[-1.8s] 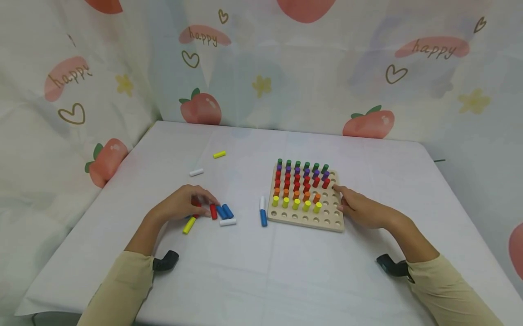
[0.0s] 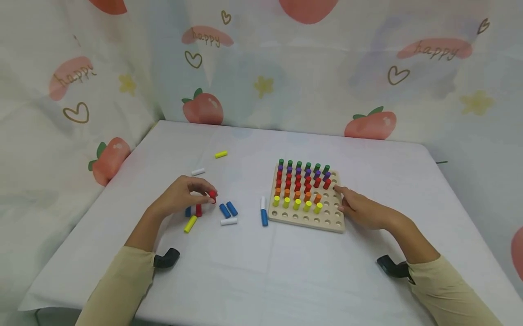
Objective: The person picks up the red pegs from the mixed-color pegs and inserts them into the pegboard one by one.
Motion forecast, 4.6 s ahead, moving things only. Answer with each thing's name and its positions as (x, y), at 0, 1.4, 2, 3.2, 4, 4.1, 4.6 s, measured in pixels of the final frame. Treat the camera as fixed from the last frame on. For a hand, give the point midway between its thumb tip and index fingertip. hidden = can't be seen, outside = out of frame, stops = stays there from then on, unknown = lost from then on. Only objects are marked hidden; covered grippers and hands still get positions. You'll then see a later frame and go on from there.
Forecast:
red wooden peg: (212, 196) (240, 179) (263, 175) (293, 174) (315, 179) (317, 179) (319, 182)
left hand: (224, 197) (252, 181) (275, 177) (305, 175) (326, 180) (327, 181) (330, 183)

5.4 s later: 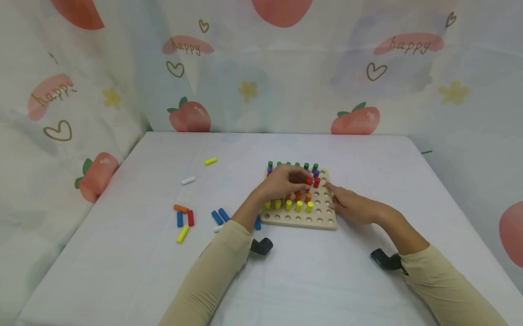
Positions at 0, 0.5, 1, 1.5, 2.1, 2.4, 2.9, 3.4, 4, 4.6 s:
left hand: (319, 183) (319, 184) (320, 187) (319, 187) (320, 187) (319, 188) (320, 187) (315, 186) (297, 181) (275, 177)

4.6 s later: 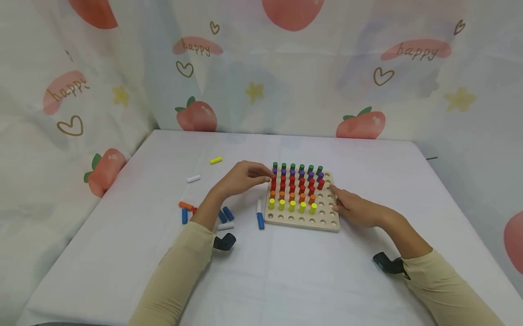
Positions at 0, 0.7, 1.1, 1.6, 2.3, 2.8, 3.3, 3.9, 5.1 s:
red wooden peg: (195, 211) (195, 211) (195, 211) (195, 211) (195, 211) (198, 216) (199, 213) (205, 209) (202, 204)
left hand: (280, 177) (240, 178) (225, 184) (214, 199) (210, 208) (213, 208) (213, 208) (212, 205) (215, 205)

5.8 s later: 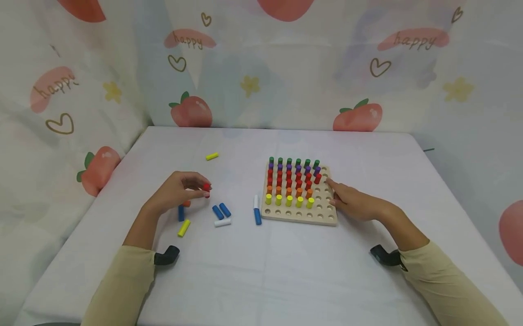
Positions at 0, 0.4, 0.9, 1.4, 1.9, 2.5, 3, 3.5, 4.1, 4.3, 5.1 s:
red wooden peg: (206, 189) (211, 178) (233, 172) (248, 171) (267, 170) (285, 173) (294, 174) (302, 175) (313, 171) (317, 173) (320, 180)
left hand: (219, 190) (223, 180) (246, 174) (260, 172) (277, 171) (296, 174) (305, 176) (314, 176) (325, 173) (327, 174) (331, 181)

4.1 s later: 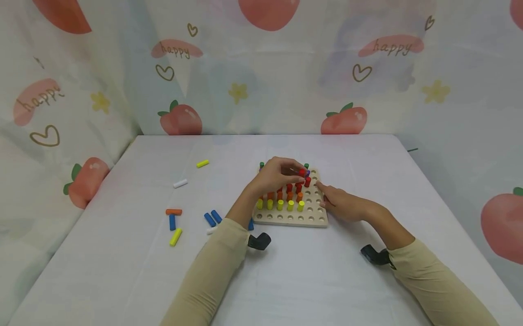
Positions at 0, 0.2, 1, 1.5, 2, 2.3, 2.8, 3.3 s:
red wooden peg: (302, 174) (305, 175) (309, 183) (310, 184) (310, 184) (310, 185) (310, 185) hidden
left hand: (314, 175) (316, 176) (320, 183) stops

